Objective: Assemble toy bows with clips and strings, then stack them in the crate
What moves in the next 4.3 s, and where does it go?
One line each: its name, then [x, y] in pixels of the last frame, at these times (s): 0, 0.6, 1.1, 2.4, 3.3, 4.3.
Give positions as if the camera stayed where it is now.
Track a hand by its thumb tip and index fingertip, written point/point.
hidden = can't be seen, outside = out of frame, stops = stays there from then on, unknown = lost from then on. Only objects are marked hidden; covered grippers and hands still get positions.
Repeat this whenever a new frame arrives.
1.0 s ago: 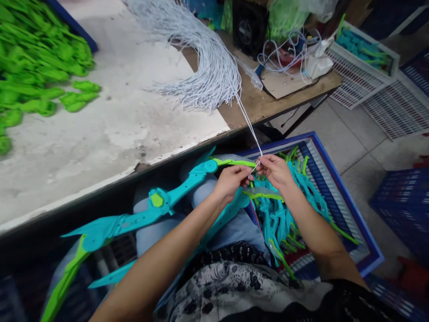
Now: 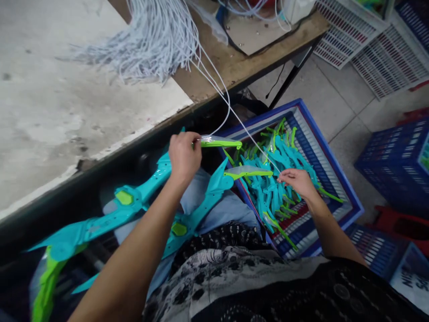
white string: [231, 109] [222, 106] [218, 104] hidden [212, 219] [212, 219]
white string: [221, 82] [219, 94] [219, 94] [211, 87] [226, 88] [214, 89]
left hand: [197, 141]/[202, 141] [262, 191]/[262, 191] [271, 179]/[270, 180] unknown
right hand: [278, 176]/[280, 176] [274, 177]/[273, 177] [272, 177]/[269, 177] [218, 153]/[219, 154] [241, 143]/[240, 143] [237, 147]/[238, 132]

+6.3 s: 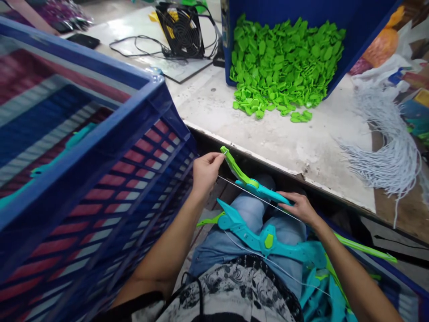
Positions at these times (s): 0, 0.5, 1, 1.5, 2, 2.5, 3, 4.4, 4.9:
teal and green toy bow: [294, 205] [293, 208] [282, 207] [282, 211] [284, 208] [286, 205] [288, 208] [294, 211] [295, 211]
white string: [275, 207] [271, 207] [264, 218] [268, 225] [272, 223] [288, 238] [287, 244] [287, 243] [259, 208]
left hand: [224, 155]/[225, 156] [228, 156]/[222, 150] [219, 167]/[219, 161] [221, 167]/[222, 163] [220, 158]/[226, 161] [216, 161]/[216, 162] [215, 164]/[212, 168] [227, 177]/[230, 178] [210, 181]/[212, 173]
right hand: [279, 204]/[275, 194] [278, 206]/[274, 196] [221, 161]/[217, 160] [222, 160]/[222, 164] [219, 154]/[219, 159] [218, 162]/[216, 165] [216, 167]/[211, 164] [231, 175]/[228, 178] [235, 173]/[233, 175]

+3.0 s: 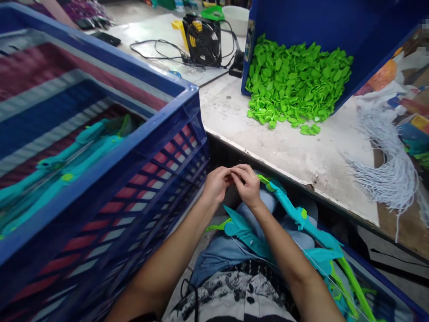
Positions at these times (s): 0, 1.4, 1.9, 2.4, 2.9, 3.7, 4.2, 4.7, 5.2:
teal and green toy bow: [302, 216] [305, 219] [305, 220] [302, 227] stops
teal and green toy bow: [273, 253] [273, 253] [273, 253] [272, 250] [273, 248] [285, 276] [284, 273] [276, 284] [270, 288]
white string: [258, 258] [258, 258] [258, 258] [263, 269] [244, 273] outside outside outside [205, 318]
left hand: [233, 170]/[229, 173] [240, 182]/[242, 184] [226, 185]/[226, 177] [238, 247]/[235, 247] [223, 249]/[219, 253] [199, 212]/[195, 215] [201, 204]/[198, 208] [200, 205]/[199, 197] [201, 202]/[202, 195]
right hand: [234, 172]/[229, 169] [245, 181]/[241, 184] [247, 179]/[244, 181] [229, 218]/[225, 211] [226, 239]/[218, 214] [236, 232]/[230, 215] [234, 231]/[229, 214] [227, 228]/[223, 214] [204, 203]/[204, 205]

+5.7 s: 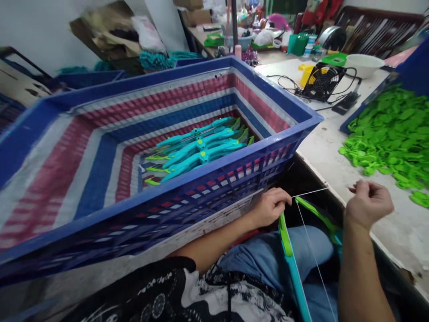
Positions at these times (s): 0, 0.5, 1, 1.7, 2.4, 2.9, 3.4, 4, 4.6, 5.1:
teal and green toy bow: [337, 243] [337, 243] [337, 243] [337, 243] [337, 243] outside [395, 321] [349, 309] outside [166, 68]
teal and green toy bow: [302, 302] [313, 295] [323, 258] outside outside outside [321, 312] [327, 293] outside [153, 78]
white string: [310, 192] [330, 311] outside outside [305, 308] [289, 311] outside [347, 242] outside [161, 7]
white string: [318, 267] [318, 267] [318, 267] [318, 267] [318, 267] [318, 267] [388, 311] [374, 266] outside [185, 20]
left hand: [286, 201]/[292, 204] [294, 190]/[291, 190] [304, 202]/[297, 197] [314, 207]/[305, 201] [295, 209]/[292, 211] [261, 202]/[260, 191] [303, 287]/[316, 289] [315, 265]/[334, 256] [340, 281]/[349, 285] [158, 73]/[154, 72]
right hand: [349, 180]/[346, 184] [293, 201]/[288, 201] [302, 199]/[294, 192] [308, 200]/[299, 202] [300, 209]/[292, 208] [346, 263]/[355, 256] [367, 296]/[364, 275] [356, 269]/[347, 270] unknown

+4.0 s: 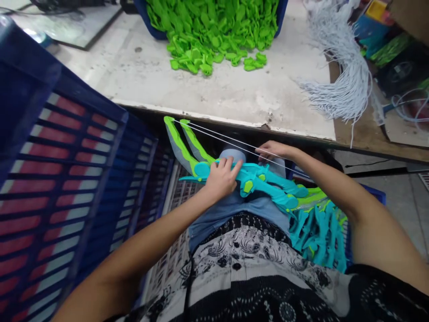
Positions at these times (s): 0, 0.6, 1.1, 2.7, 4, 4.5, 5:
teal and green toy bow: [263, 178] [259, 182] hidden outside hidden hidden hidden
teal and green toy bow: [248, 185] [254, 196] hidden outside hidden hidden hidden
white string: [231, 145] [283, 172] hidden outside hidden hidden hidden
white string: [245, 145] [285, 173] hidden outside hidden hidden hidden
left hand: [234, 179]/[240, 160] [235, 177]/[244, 171] unknown

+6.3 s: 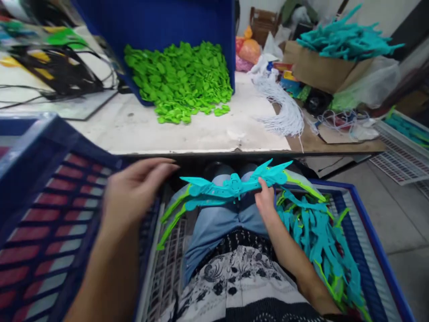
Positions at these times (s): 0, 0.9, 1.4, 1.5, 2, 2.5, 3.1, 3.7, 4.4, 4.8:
teal and green toy bow: [231, 197] [239, 217] stops
green plastic clip: hidden [217, 111] [215, 110] [218, 112] [241, 168] [238, 178] [233, 181] [232, 182] hidden hidden
green plastic clip: hidden hidden hidden hidden [226, 112] [226, 112] [226, 112] [226, 112] [226, 114] [239, 181]
right hand: [260, 177]/[262, 175] [258, 213]/[266, 220] [218, 113]/[216, 114] [217, 113]/[217, 115] [242, 170]/[243, 169] [239, 181]/[243, 182] [233, 184]/[238, 186] [231, 184]/[236, 189] [226, 114]/[228, 119] [240, 181]/[239, 181]

